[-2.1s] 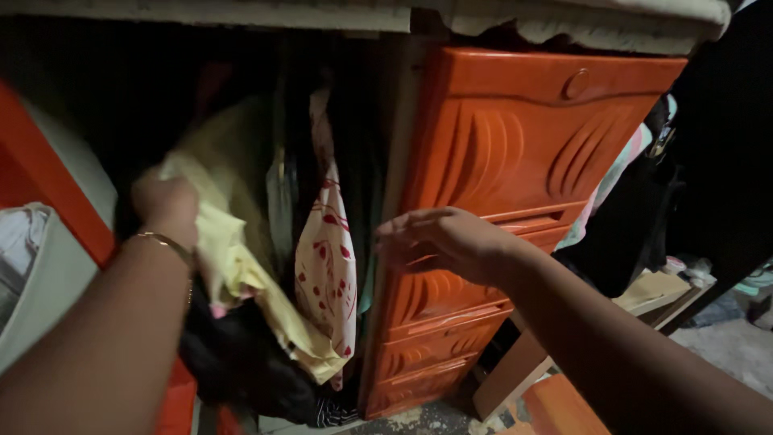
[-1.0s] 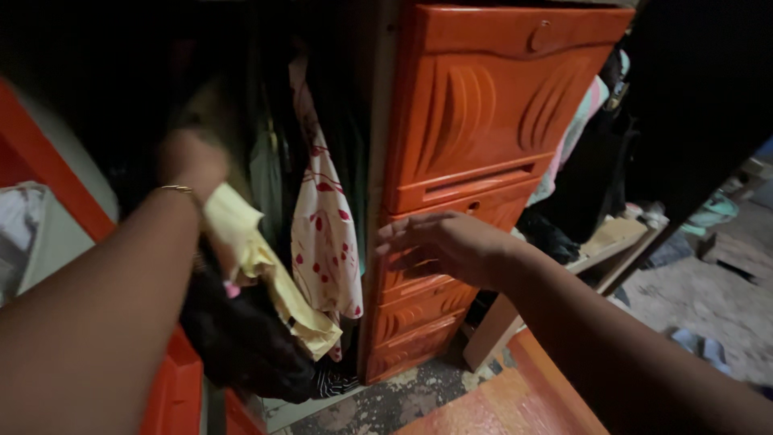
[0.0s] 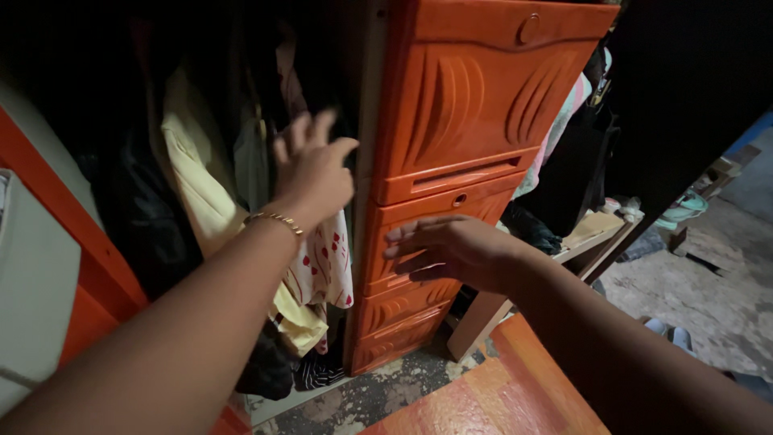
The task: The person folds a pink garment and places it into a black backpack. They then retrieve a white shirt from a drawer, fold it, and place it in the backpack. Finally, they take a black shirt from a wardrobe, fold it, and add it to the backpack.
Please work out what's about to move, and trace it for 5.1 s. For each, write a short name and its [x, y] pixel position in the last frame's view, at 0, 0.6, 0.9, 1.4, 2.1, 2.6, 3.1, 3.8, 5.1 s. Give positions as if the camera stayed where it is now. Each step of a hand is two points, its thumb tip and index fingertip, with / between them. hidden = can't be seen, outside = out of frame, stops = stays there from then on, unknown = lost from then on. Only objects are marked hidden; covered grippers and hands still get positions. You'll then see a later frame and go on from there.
black shirt with white lettering: [151, 217] [151, 217] [151, 217] [151, 217] [151, 217] [292, 313] [316, 322] [215, 282] [249, 222]
pale yellow shirt: [217, 211] [201, 255] [204, 257] [174, 222] [201, 234] [331, 214] [346, 198] [329, 273] [329, 273]
white garment with red leaf print: [320, 242] [233, 238] [238, 240] [283, 249] [235, 217] [345, 246] [351, 249] [309, 153] [309, 153]
left hand: [338, 175]/[351, 146] [210, 187]/[205, 132] [215, 182]/[215, 138] [289, 178]/[281, 175] [172, 125]/[116, 99] [347, 148]/[284, 115] [346, 176]/[291, 121] [195, 271]/[175, 264] [308, 231]/[282, 220]
right hand: [410, 229]/[391, 238] [421, 225]/[405, 232] [424, 222]/[406, 233] [409, 237]/[391, 247] [412, 237]/[394, 251] [399, 231]/[376, 246] [396, 232]/[374, 248] [349, 236]/[327, 256] [293, 179]/[300, 176]

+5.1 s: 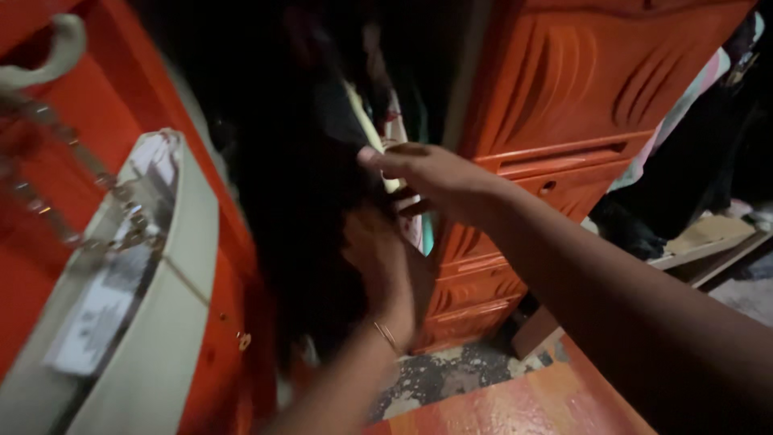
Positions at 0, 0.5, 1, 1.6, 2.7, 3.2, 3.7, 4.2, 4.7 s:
black shirt with white lettering: [338, 205] [467, 300] [542, 333] [570, 389] [513, 364] [512, 380] [495, 383] [507, 394] [436, 403]
black plastic hanger: hidden [486, 152] [635, 245] [629, 234] [496, 202] [555, 219] [485, 255] [496, 259] [476, 263]
left hand: [387, 219]/[364, 207] [408, 279]/[344, 247] [396, 243]/[390, 225] [554, 284]/[493, 259] [443, 218]/[413, 209] [521, 240]/[495, 247] [441, 283]/[419, 285] [428, 266]/[418, 267] [391, 263]/[386, 263]
right hand: [379, 169]/[384, 168] [498, 241]/[483, 230] [672, 313]/[651, 301] [670, 310]/[677, 314] [648, 312]/[624, 297] [559, 336]/[550, 346] [580, 292]/[569, 294] [607, 362]/[592, 321] [602, 344]/[574, 341]

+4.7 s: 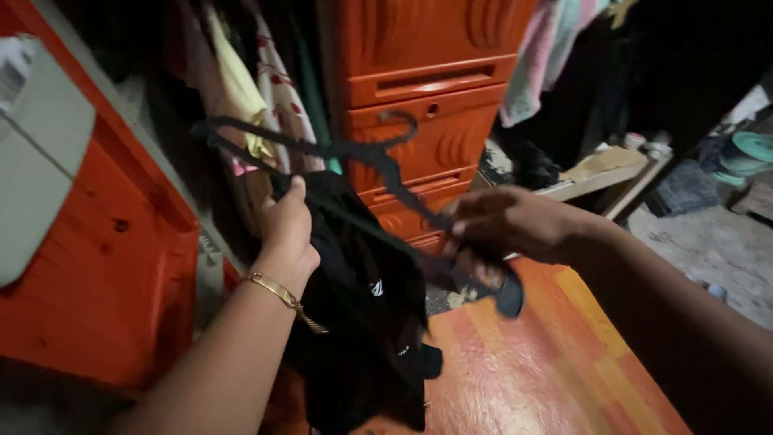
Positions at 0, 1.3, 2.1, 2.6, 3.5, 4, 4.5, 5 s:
black shirt with white lettering: [360, 308] [279, 182] [292, 192] [402, 179] [639, 375] [650, 392] [662, 417] [656, 364]
left hand: [299, 177]/[301, 182] [241, 113]/[246, 123] [259, 100]/[260, 111] outside [564, 213]/[569, 175] [651, 263]/[605, 227] [642, 239]/[612, 236] [705, 195]/[704, 208]
right hand: [464, 222]/[450, 228] outside [272, 66]/[256, 65] [492, 210]/[489, 207] outside outside outside outside

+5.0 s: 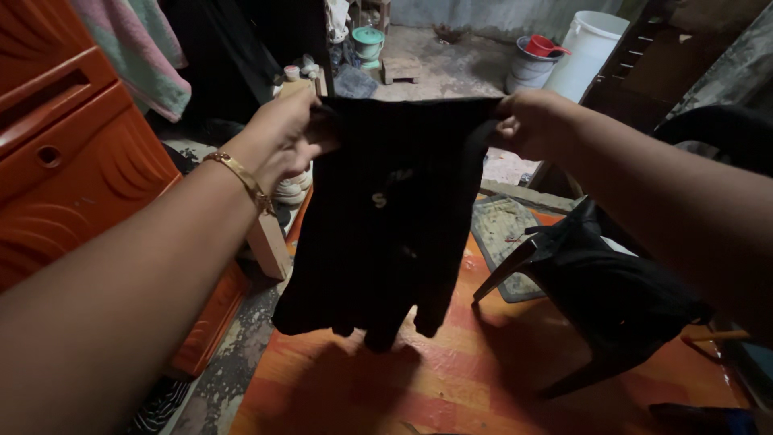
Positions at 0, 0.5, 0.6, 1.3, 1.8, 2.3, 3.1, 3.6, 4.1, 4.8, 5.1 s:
black shirt with white lettering: [386, 217] [397, 186] [401, 183] [420, 220] [391, 187] [379, 179] [368, 199] [388, 193] [400, 188] [391, 200] [397, 226]
left hand: [318, 96]/[327, 104] [364, 45]/[359, 77] [374, 40]/[369, 69] [403, 179]/[368, 114] [316, 90]/[316, 67] [329, 33]/[327, 37] [369, 74]/[371, 82] [384, 50]/[405, 92] [280, 62]/[291, 58] [297, 123]/[310, 103] [322, 122]/[343, 110]
right hand: [490, 110]/[479, 116] [502, 76]/[494, 70] [498, 68]/[494, 66] [451, 79]/[444, 83] [484, 72]/[477, 100] [484, 45]/[479, 74] [449, 154]/[450, 141] [472, 128]/[455, 120] [548, 99]/[528, 83] [522, 142]/[507, 127] [519, 129]/[510, 140]

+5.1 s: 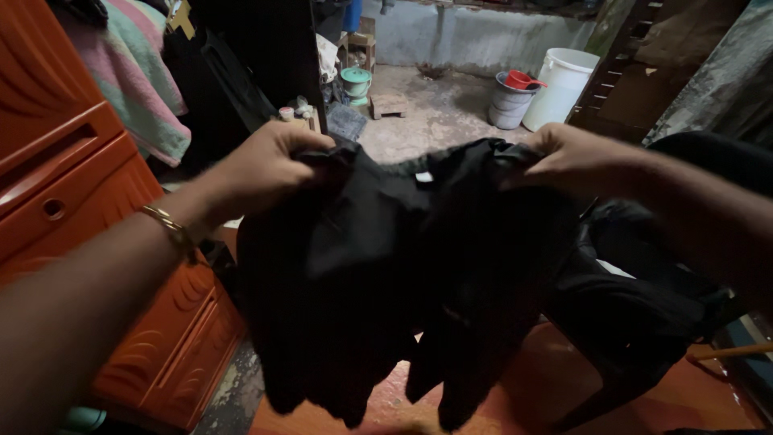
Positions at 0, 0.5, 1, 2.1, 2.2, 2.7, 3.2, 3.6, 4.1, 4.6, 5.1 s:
black shirt with white lettering: [399, 266] [401, 260] [409, 191] [398, 218] [402, 211] [406, 174] [414, 184] [393, 238] [383, 237] [410, 254] [440, 263]
left hand: [324, 171]/[344, 160] [324, 126]/[333, 156] [343, 81]/[347, 106] [390, 82]/[380, 97] [386, 81]/[367, 87] [356, 67]/[357, 58] [375, 52]/[344, 65] [424, 43]/[419, 88] [400, 170]/[415, 127] [400, 256]/[395, 215] [403, 292]/[402, 280]
right hand: [509, 171]/[501, 180] [490, 144]/[478, 142] [490, 120]/[469, 106] [435, 90]/[428, 89] [442, 86]/[431, 93] [473, 61]/[473, 69] [473, 56]/[473, 61] [420, 86]/[411, 73] [429, 162]/[429, 128] [440, 138]/[430, 133] [475, 157]/[464, 148]

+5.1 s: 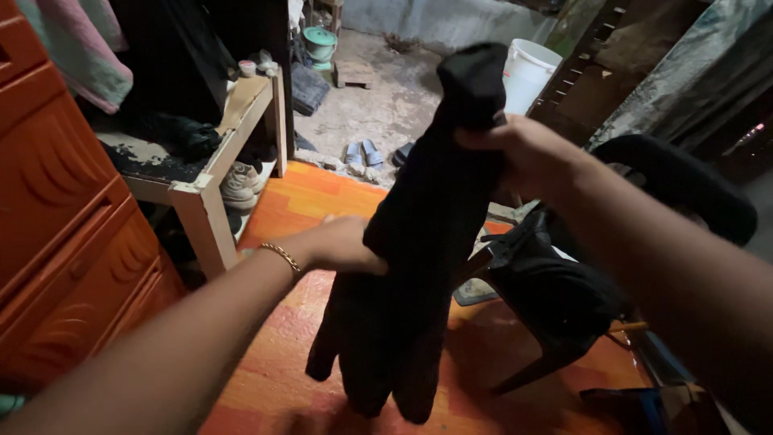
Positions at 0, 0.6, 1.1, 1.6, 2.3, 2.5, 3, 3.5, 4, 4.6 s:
black shirt with white lettering: [417, 242] [394, 228] [381, 207] [392, 206] [385, 216] [372, 221] [368, 248] [369, 248] [374, 275] [355, 262]
left hand: [375, 270]/[373, 257] [337, 177]/[345, 185] [297, 189]/[288, 180] [331, 162]/[316, 160] [330, 146]/[341, 153] [345, 118]/[352, 132] [386, 75]/[397, 90] [349, 60]/[355, 75] [421, 225]/[407, 146] [420, 155]/[390, 159]
right hand: [464, 134]/[451, 123] [510, 126]/[500, 121] [488, 74]/[478, 72] [502, 49]/[500, 55] [480, 83]/[470, 94] [483, 84]/[470, 97] [481, 100]/[432, 124] [427, 157]/[406, 175] [408, 139]/[397, 175] [431, 228]/[409, 208]

